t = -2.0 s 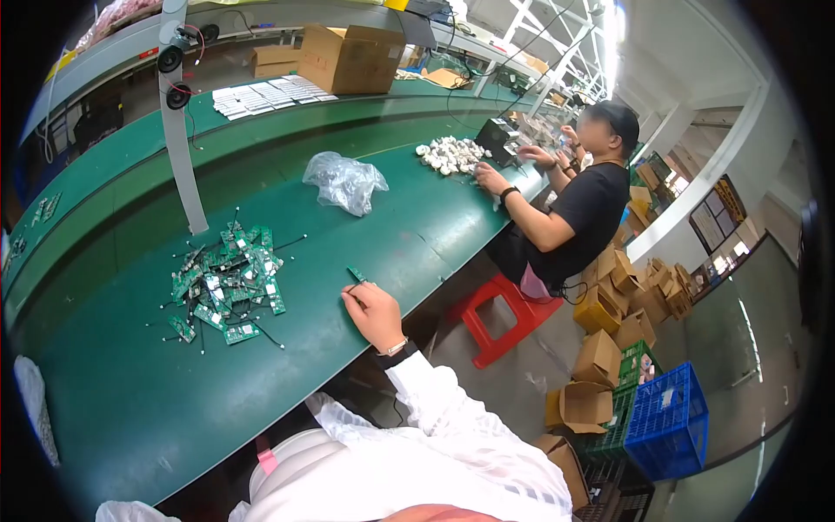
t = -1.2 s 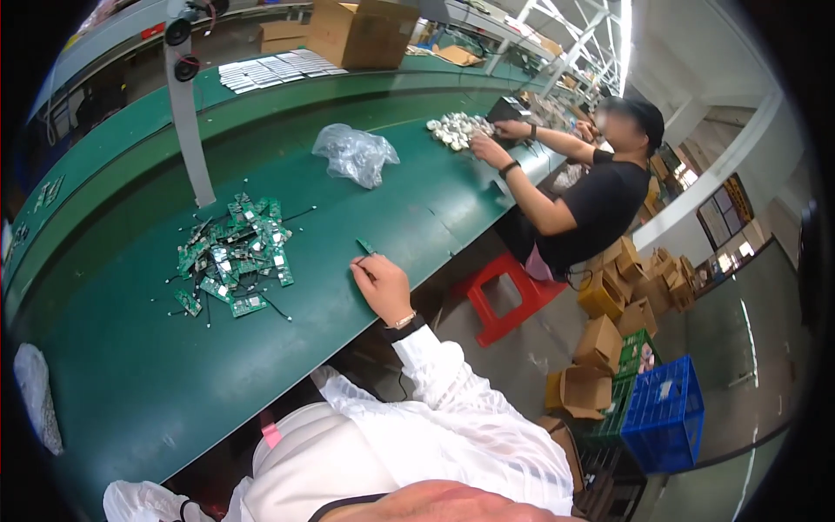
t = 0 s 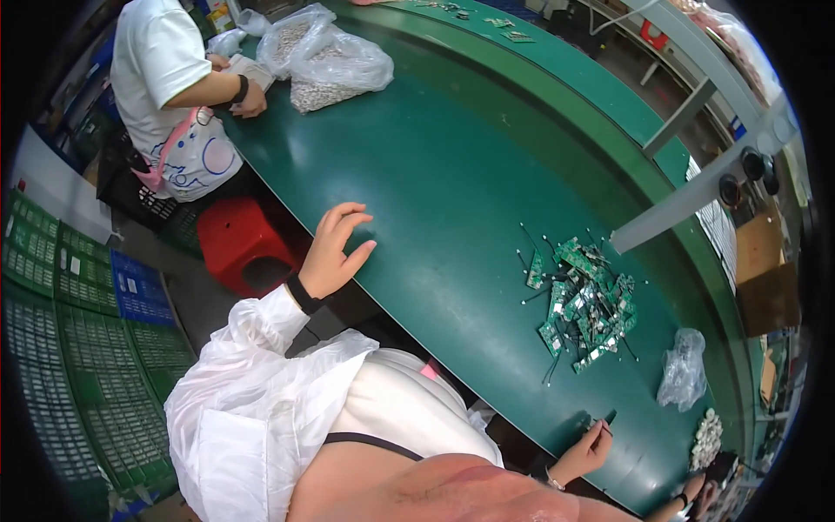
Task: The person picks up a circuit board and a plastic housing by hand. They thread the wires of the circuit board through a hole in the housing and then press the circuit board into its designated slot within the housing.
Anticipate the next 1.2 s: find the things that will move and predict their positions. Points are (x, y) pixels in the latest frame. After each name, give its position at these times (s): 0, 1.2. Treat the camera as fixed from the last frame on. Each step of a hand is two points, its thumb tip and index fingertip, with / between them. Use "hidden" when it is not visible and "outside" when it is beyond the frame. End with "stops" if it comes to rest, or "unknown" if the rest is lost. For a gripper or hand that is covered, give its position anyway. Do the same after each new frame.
left hand: (369, 246)/(368, 220) (395, 245)/(394, 225)
right hand: (600, 425)/(599, 421) (589, 409)/(584, 409)

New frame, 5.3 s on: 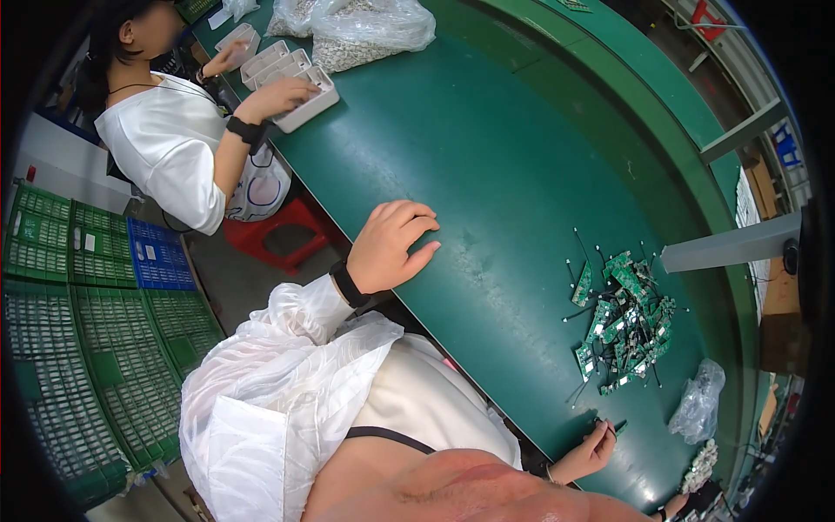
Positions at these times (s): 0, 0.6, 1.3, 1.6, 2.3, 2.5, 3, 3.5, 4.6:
green circuit board with black wire: (618, 427) (619, 425) (617, 425) (616, 423) (614, 425) (611, 433) (509, 323) (544, 290) (529, 259)
green circuit board with black wire: hidden (615, 380) (615, 380) (615, 380) (615, 380) (615, 380) (615, 380) (610, 382) (528, 266)
right hand: (605, 426)/(604, 420) (601, 423)/(601, 419) (598, 424)/(600, 418) (597, 426)/(604, 419) (600, 436)/(611, 428) (591, 432)/(602, 421) (551, 392)/(562, 378) (629, 376)/(633, 364) (619, 318)/(636, 310)

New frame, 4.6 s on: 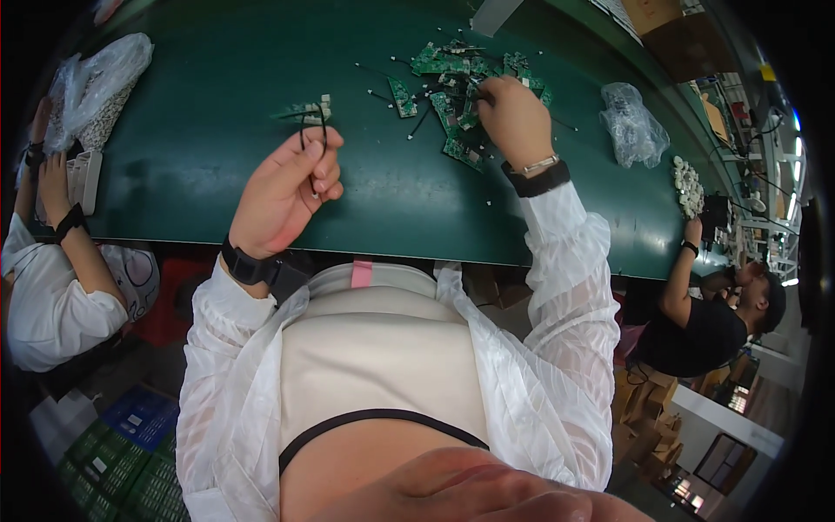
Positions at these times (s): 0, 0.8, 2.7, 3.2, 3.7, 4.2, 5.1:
green circuit board with black wire: (305, 112) (334, 125) (333, 143) (328, 144) (322, 146) (323, 139) (372, 131)
green circuit board with black wire: (313, 119) (340, 124) (341, 142) (336, 144) (331, 146) (332, 138) (387, 123)
green circuit board with black wire: hidden hidden (536, 105) (564, 78) (547, 91) (546, 96) hidden
green circuit board with black wire: (463, 153) (463, 153) (523, 152) (522, 171) stops
left hand: (314, 137)/(343, 135) (311, 129)/(344, 149) (298, 152)/(328, 160) unknown
right hand: (474, 102)/(487, 85) (514, 150)/(548, 121) (537, 118)/(537, 96) (566, 94)/(569, 78) (557, 104)/(555, 91) (559, 118)/(555, 91) (399, 199)/(390, 177)

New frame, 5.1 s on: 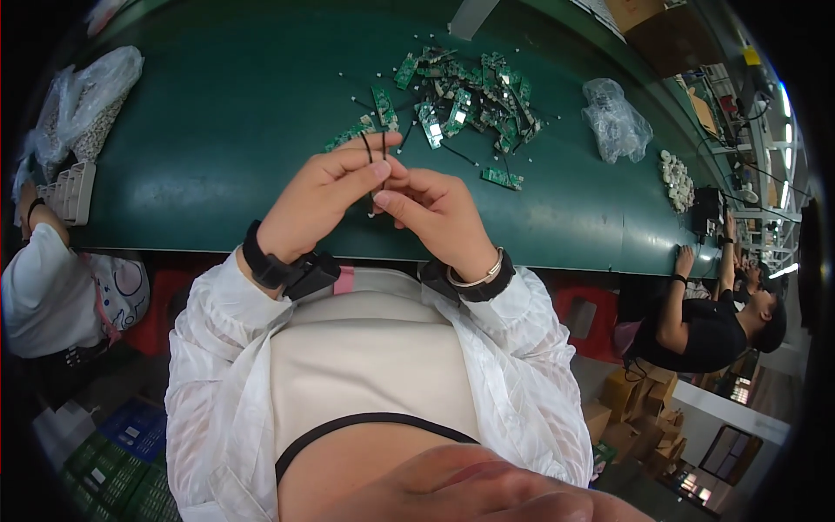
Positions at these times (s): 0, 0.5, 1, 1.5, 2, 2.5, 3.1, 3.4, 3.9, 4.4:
green circuit board with black wire: (350, 136) (461, 113) (564, 172) (535, 136) (589, 207) (586, 229) (555, 187) (552, 187) (560, 187) (563, 180)
green circuit board with black wire: (364, 128) (428, 68) hidden hidden hidden hidden hidden hidden hidden hidden
left hand: (380, 164)/(401, 171) (433, 106)/(435, 96) (367, 151)/(383, 124) (391, 115)/(391, 99) (250, 192)/(253, 162) (185, 202)/(171, 184) (195, 192)/(182, 174) (204, 191)/(194, 174) (209, 190)/(200, 172) (215, 185)/(205, 168)
right hand: (380, 201)/(371, 181) (465, 129)/(459, 122) (574, 212)/(576, 203) (551, 143)/(549, 139) (598, 213)/(600, 207) (573, 210)/(567, 203) (576, 188)/(568, 177) (536, 189)/(540, 177) (534, 186)/(528, 182) (595, 180)/(592, 166)

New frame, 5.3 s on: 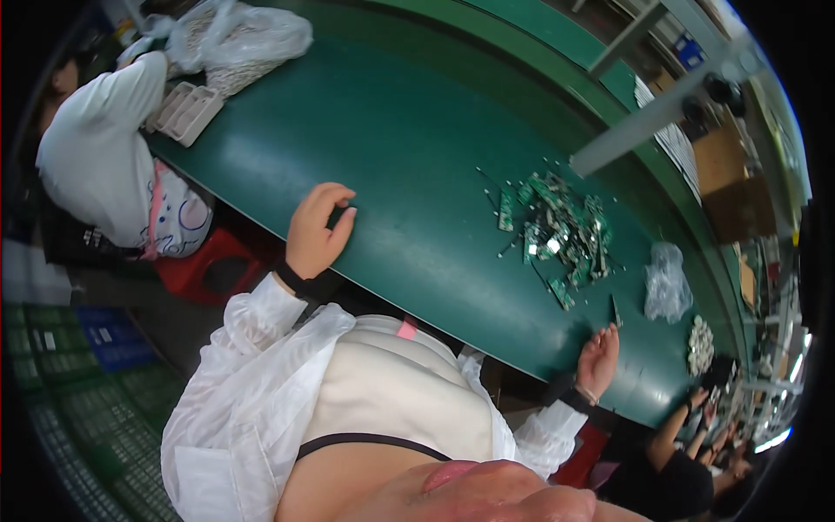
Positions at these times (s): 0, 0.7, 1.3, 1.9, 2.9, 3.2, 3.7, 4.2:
green circuit board with black wire: (614, 311) (610, 321) (600, 330) (598, 328) (590, 334) stops
right hand: (610, 333)/(610, 325) (597, 341)/(601, 334) (592, 342)/(594, 338) (596, 343)/(597, 336) (590, 345)/(590, 340) (589, 344)/(590, 340) (591, 342)/(589, 338) (595, 345)/(596, 342)

